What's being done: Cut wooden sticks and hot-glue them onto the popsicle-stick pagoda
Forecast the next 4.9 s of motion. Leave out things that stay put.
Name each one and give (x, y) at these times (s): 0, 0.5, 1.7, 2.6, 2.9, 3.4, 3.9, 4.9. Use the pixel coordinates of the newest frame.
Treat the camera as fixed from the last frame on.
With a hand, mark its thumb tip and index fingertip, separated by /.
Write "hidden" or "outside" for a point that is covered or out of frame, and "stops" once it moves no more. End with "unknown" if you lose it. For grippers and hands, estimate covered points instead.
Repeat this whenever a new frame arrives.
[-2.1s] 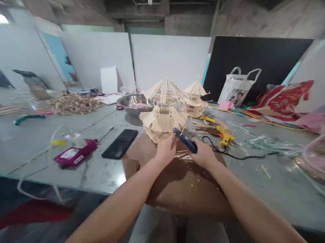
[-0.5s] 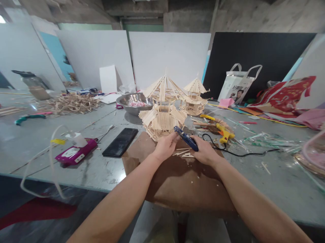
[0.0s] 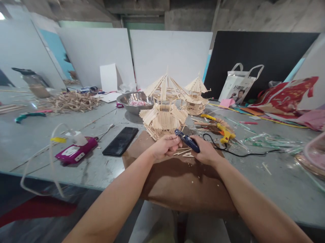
blue-handled cutters: (188, 141) (188, 141) (188, 142) (194, 134) (201, 129) (197, 132) (196, 132) (193, 135)
short wooden stick: (177, 138) (177, 139) (176, 138) (181, 131) (181, 133) (155, 104) hidden hidden
left hand: (181, 140)/(179, 147) (180, 142)/(179, 148) (180, 142)/(178, 148) (180, 136)/(181, 140) (182, 135)/(185, 137) (157, 102)/(158, 108) (160, 97)/(160, 102) (161, 94)/(160, 100)
right hand: (193, 151)/(188, 139) (193, 151)/(189, 142) (192, 151)/(188, 141) (196, 143)/(197, 136) (201, 139)/(204, 131) (199, 141)/(200, 133) (198, 142)/(198, 134) (197, 144)/(197, 135)

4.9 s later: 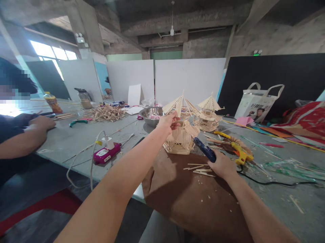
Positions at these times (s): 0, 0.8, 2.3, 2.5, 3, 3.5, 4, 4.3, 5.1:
blue-handled cutters: (205, 150) (201, 159) (210, 170) stops
yellow hot glue gun: (241, 153) (241, 153) hidden (250, 146) (238, 142) (220, 147) stops
left hand: (178, 111)/(176, 115) (178, 110)/(177, 115) (191, 149)/(189, 153) (192, 151)/(191, 153) stops
right hand: (210, 160)/(210, 151) (204, 169)/(205, 156) unknown

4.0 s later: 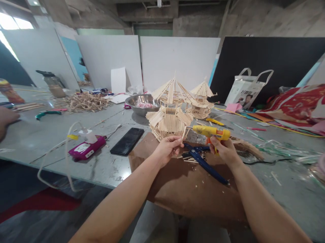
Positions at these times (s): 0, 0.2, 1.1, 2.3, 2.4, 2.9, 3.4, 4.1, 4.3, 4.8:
yellow hot glue gun: (213, 134) (213, 134) (211, 135) (209, 137) (208, 137) (207, 139) (204, 140) stops
short wooden stick: (184, 132) (184, 132) (184, 132) (182, 131) (182, 131) (179, 129) stops
right hand: (211, 138)/(208, 144) (210, 139)/(208, 144) (208, 140)/(208, 147) (205, 144)/(207, 149) (206, 144)/(208, 149) (204, 145)/(207, 149) (202, 147)/(204, 151) (202, 148)/(205, 152) stops

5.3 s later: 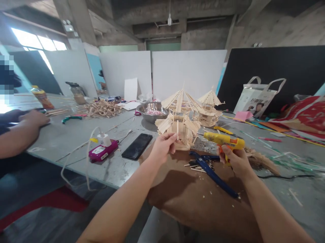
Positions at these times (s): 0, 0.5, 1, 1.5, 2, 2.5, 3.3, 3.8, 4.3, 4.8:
short wooden stick: (178, 129) (173, 115) (174, 114) stops
left hand: (178, 134)/(178, 136) (173, 110)/(174, 112) (175, 110)/(174, 111) (176, 109)/(174, 111) (176, 109)/(175, 111) (176, 108)/(175, 110) (175, 107)/(175, 110) (172, 107)/(175, 103) stops

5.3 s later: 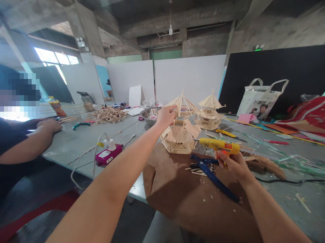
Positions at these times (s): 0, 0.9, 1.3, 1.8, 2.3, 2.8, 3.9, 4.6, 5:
blue-handled cutters: (211, 172) (211, 172) (211, 172) (211, 172) (211, 172) (211, 172) (211, 172) (219, 169) (220, 164)
yellow hot glue gun: (221, 146) (215, 111) (196, 101) (194, 103) (195, 111) (229, 136) (243, 142) (246, 141) (246, 142)
left hand: (174, 113)/(176, 106) (198, 170)/(198, 174) (195, 167)/(193, 172) (195, 166)/(192, 171) (195, 166)/(192, 171) (192, 164)/(193, 166) (199, 172)/(200, 173) (208, 169)/(205, 169) (203, 165)/(211, 163)
right hand: (217, 153)/(217, 158) (209, 116)/(209, 124) (192, 106)/(195, 112) (192, 107)/(194, 114) (193, 116)/(196, 123) (227, 138)/(223, 142) (247, 143)/(239, 144) stops

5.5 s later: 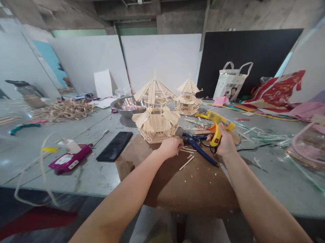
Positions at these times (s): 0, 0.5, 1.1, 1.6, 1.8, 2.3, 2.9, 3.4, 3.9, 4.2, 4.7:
yellow hot glue gun: (218, 124) (217, 125) (216, 127) (216, 127) (216, 127) (217, 126) (217, 127) (216, 127) (216, 127) (217, 126) (205, 131)
short wooden stick: (183, 147) (187, 148) (172, 128) (145, 108) (146, 109) (147, 108) (147, 108) (147, 108) (146, 107) (139, 106) (174, 132)
left hand: (180, 146)/(181, 147) (186, 149)/(186, 150) (170, 129)/(172, 131) (144, 105)/(143, 105) (145, 103)/(144, 104) (147, 103)/(146, 102) (147, 102)/(147, 101) (148, 102)/(147, 101) (148, 102)/(147, 100) (140, 103)/(140, 101) (172, 136)/(169, 137)
right hand: (221, 124)/(215, 126) (219, 125)/(214, 127) (218, 127)/(213, 127) (217, 128)/(213, 127) (216, 127)/(213, 127) (217, 127)/(214, 128) (216, 128)/(214, 128) (216, 127)/(214, 128) (217, 127)/(214, 128) (217, 127)/(214, 128) (203, 135)/(200, 136)

